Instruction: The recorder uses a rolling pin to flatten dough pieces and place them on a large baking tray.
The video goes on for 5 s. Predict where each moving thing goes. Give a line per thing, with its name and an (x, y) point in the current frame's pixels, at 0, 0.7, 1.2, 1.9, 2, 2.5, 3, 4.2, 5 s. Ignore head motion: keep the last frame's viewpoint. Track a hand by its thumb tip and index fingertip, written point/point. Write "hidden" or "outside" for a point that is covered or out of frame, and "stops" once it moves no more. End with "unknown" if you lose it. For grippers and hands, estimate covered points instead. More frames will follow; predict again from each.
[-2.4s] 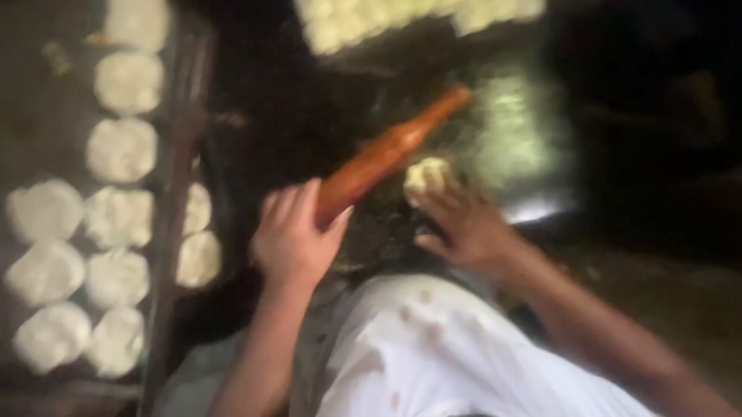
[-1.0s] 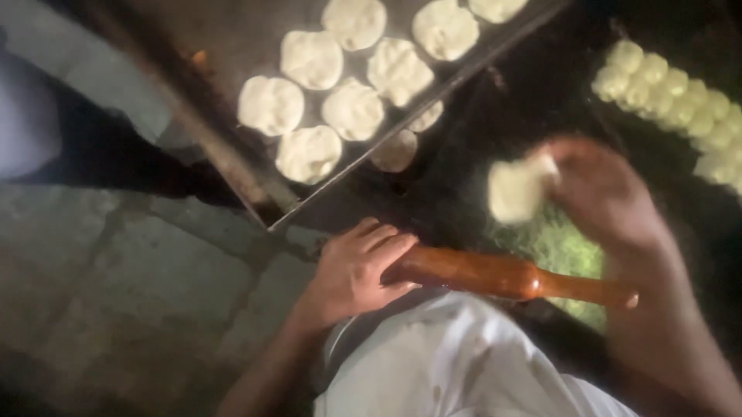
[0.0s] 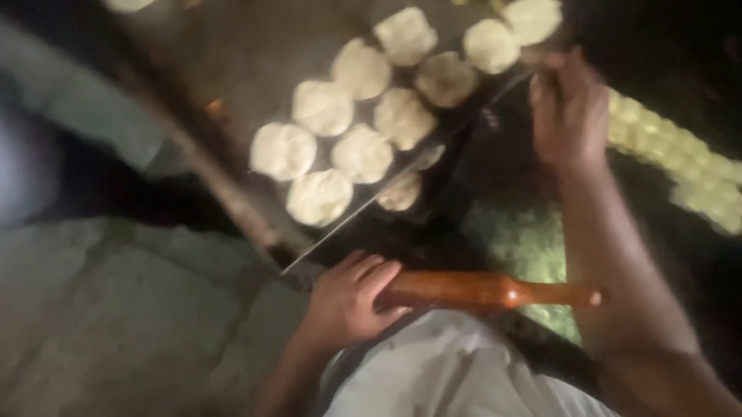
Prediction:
wooden rolling pin: (454, 291) (552, 266) (604, 244) (566, 289) (577, 292) (514, 299) (459, 285) (566, 259) (576, 247)
dough piece: hidden (683, 257) (606, 280) (595, 281) (595, 281) (570, 275) hidden outside outside
dough piece: hidden (710, 212) (710, 212) (710, 212) (710, 212) (710, 212) hidden (598, 270) (604, 279)
left hand: (404, 310)/(396, 267) (503, 286)/(505, 243) (555, 258)/(565, 222) (551, 294)/(576, 262) (547, 295)/(572, 269) (460, 313)/(473, 267) (401, 309)/(399, 266) (517, 277)/(517, 235) (525, 274)/(517, 232)
right hand: (541, 78)/(530, 59) (681, 265)/(712, 248) (581, 313)/(599, 279) (628, 320)/(623, 315) (624, 297)/(620, 284) (586, 263)/(584, 256) (438, 44)/(460, 22) (597, 289)/(611, 263) (590, 299)/(637, 267)

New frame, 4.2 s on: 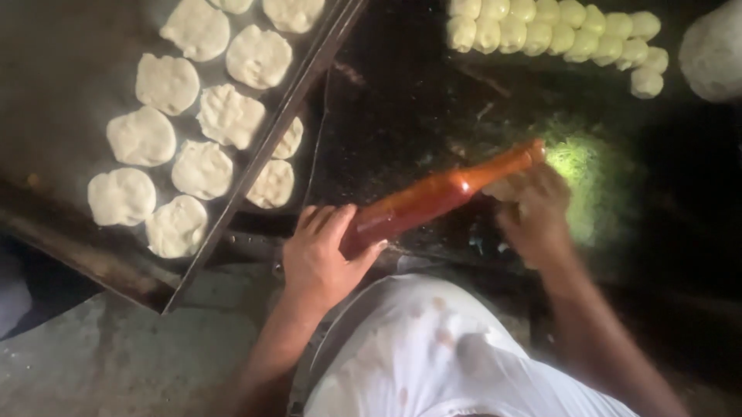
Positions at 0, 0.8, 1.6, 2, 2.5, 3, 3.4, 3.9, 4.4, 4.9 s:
wooden rolling pin: (415, 205) (419, 189) (462, 191) (436, 242) (338, 255) (292, 267) (301, 265) (379, 243) (413, 199) (470, 208)
dough piece: (506, 188) (492, 200) (492, 200) (484, 198) (340, 89) outside stops
dough piece: (647, 82) (647, 82) (647, 82) (647, 82) (647, 82) (647, 82) (647, 82) (642, 77) (505, 189) (500, 193)
left hand: (379, 242)/(353, 204) (386, 236)/(356, 200) (454, 212)/(448, 161) (412, 257)/(421, 224) (309, 294)/(282, 252) (276, 307)/(248, 272) (285, 301)/(254, 265) (341, 272)/(326, 230) (383, 236)/(359, 198) (435, 225)/(435, 183)
right hand: (507, 208)/(507, 178) (488, 225)/(518, 174) (567, 180)/(562, 176) (498, 193)/(492, 168) (362, 64)/(351, 25) outside outside (626, 89)/(639, 71) (502, 207)/(507, 169) (564, 222)/(561, 214)

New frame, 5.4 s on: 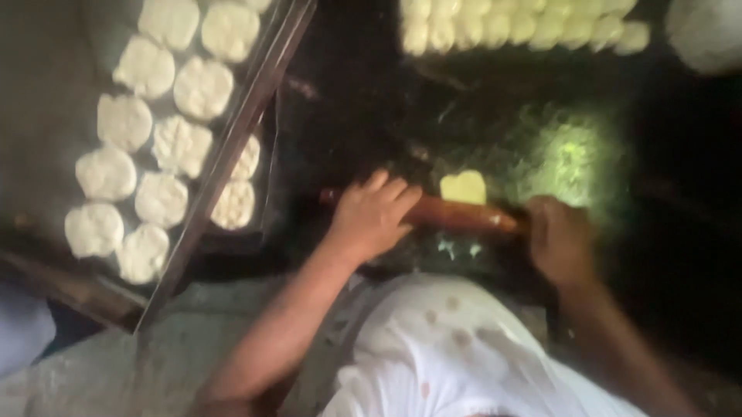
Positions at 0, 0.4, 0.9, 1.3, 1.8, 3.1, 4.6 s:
wooden rolling pin: (438, 212) (382, 263) (266, 323) (232, 332) (232, 324) (415, 173) (267, 319)
dough piece: (463, 189) (445, 195) (183, 231) (35, 231) stops
dough piece: (414, 37) (414, 37) hidden hidden hidden (478, 193) (223, 197)
left hand: (412, 227)/(417, 184) (345, 283)/(347, 241) (245, 346)/(204, 317) (231, 377)/(192, 349) (225, 369)/(183, 339) (397, 204)/(378, 166) (244, 337)/(199, 319)
right hand: (535, 201)/(531, 194) (458, 197)/(462, 181) (200, 195)/(185, 179) (17, 182)/(14, 177) (11, 208)/(11, 202) (484, 233)/(482, 202) (203, 182)/(201, 178)

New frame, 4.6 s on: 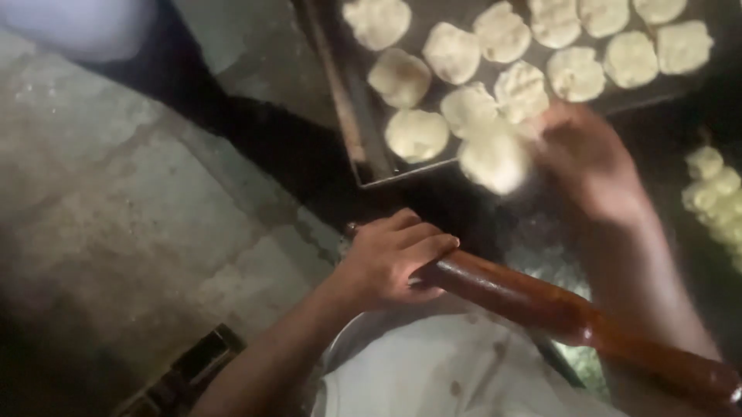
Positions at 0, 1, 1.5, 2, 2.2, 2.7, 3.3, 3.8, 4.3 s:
wooden rolling pin: (522, 301) (457, 273) (544, 278) (632, 295) (601, 330) (574, 330) (538, 329) (458, 297) (459, 292)
dough piece: (493, 158) outside stops
dough piece: hidden hidden outside (733, 389) (741, 401) (741, 401) (601, 315) (520, 142) outside
left hand: (443, 278)/(454, 241) (403, 278)/(409, 237) (494, 286)/(501, 245) (574, 293)/(600, 260) (569, 320)/(605, 294) (563, 330)/(599, 308) (476, 316)/(502, 280) (386, 302)/(390, 260) (399, 297)/(401, 251)
right hand: (532, 147)/(529, 141) (585, 104)/(590, 92) (717, 311)/(739, 286) (562, 355)/(613, 331) (655, 416)/(668, 416) (630, 394)/(626, 386) (595, 311)/(601, 302) (469, 11)/outside (456, 25)/(457, 19)

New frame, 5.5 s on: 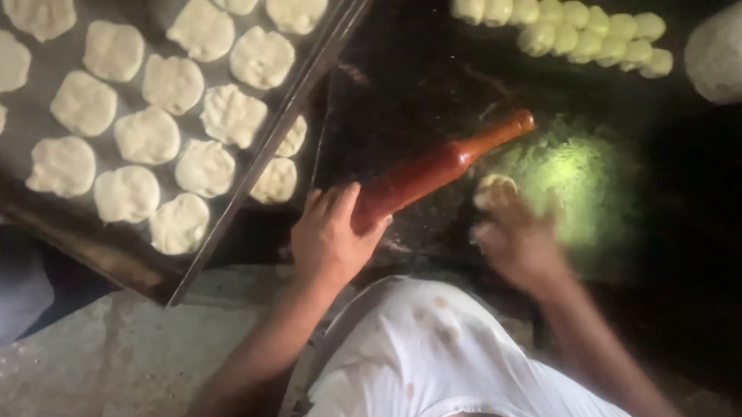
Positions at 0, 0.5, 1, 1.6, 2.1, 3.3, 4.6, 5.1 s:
wooden rolling pin: (415, 182) (483, 199) (462, 233) (338, 296) (280, 326) (450, 184) (485, 227) (383, 258)
dough piece: (495, 192) (499, 208) (501, 210) (360, 163) (171, 22) stops
dough piece: (536, 39) (536, 39) (536, 39) (536, 39) hidden (520, 185) (523, 199) (409, 143)
left hand: (387, 217)/(359, 183) (466, 204)/(464, 162) (431, 230)/(445, 212) (301, 317)/(273, 285) (263, 356)/(233, 325) (408, 229)/(377, 195) (456, 227)/(467, 206) (344, 288)/(321, 244)
right hand: (482, 234)/(488, 192) (587, 196)/(584, 197) (529, 210)/(524, 197) (370, 149)/(368, 142) (172, 37)/(168, 20) (528, 199)/(527, 174) (546, 191)/(545, 170) (440, 121)/(437, 110)

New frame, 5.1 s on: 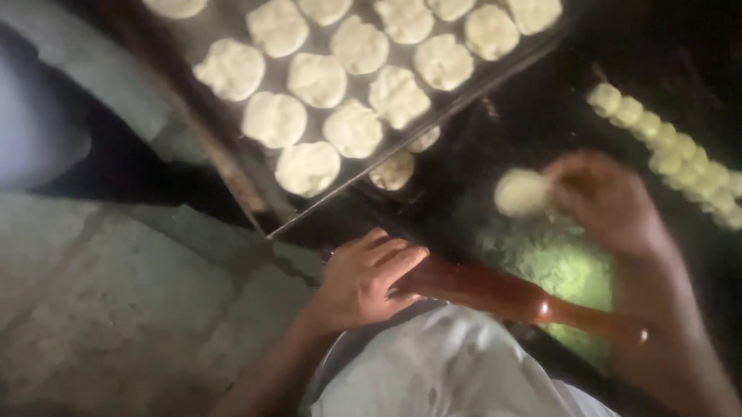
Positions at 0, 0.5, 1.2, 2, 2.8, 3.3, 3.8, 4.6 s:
wooden rolling pin: (478, 288) (406, 277) (518, 248) (561, 243) (547, 285) (462, 291) (392, 280) (480, 280)
dough piece: (522, 192) hidden hidden hidden hidden hidden outside outside
dough piece: (665, 161) (673, 159) (683, 156) (559, 279) (560, 274) (537, 255) hidden hidden
left hand: (417, 296)/(425, 249) (356, 300)/(342, 254) (464, 265)/(450, 223) (522, 259)/(532, 221) (516, 280)/(547, 261) (401, 303)/(408, 253) (337, 306)/(327, 257) (426, 295)/(418, 250)
right hand: (552, 186)/(549, 174) outside (687, 180)/(688, 166) (556, 318)/(573, 291) (594, 287)/(594, 272) (555, 235)/(545, 227) unknown

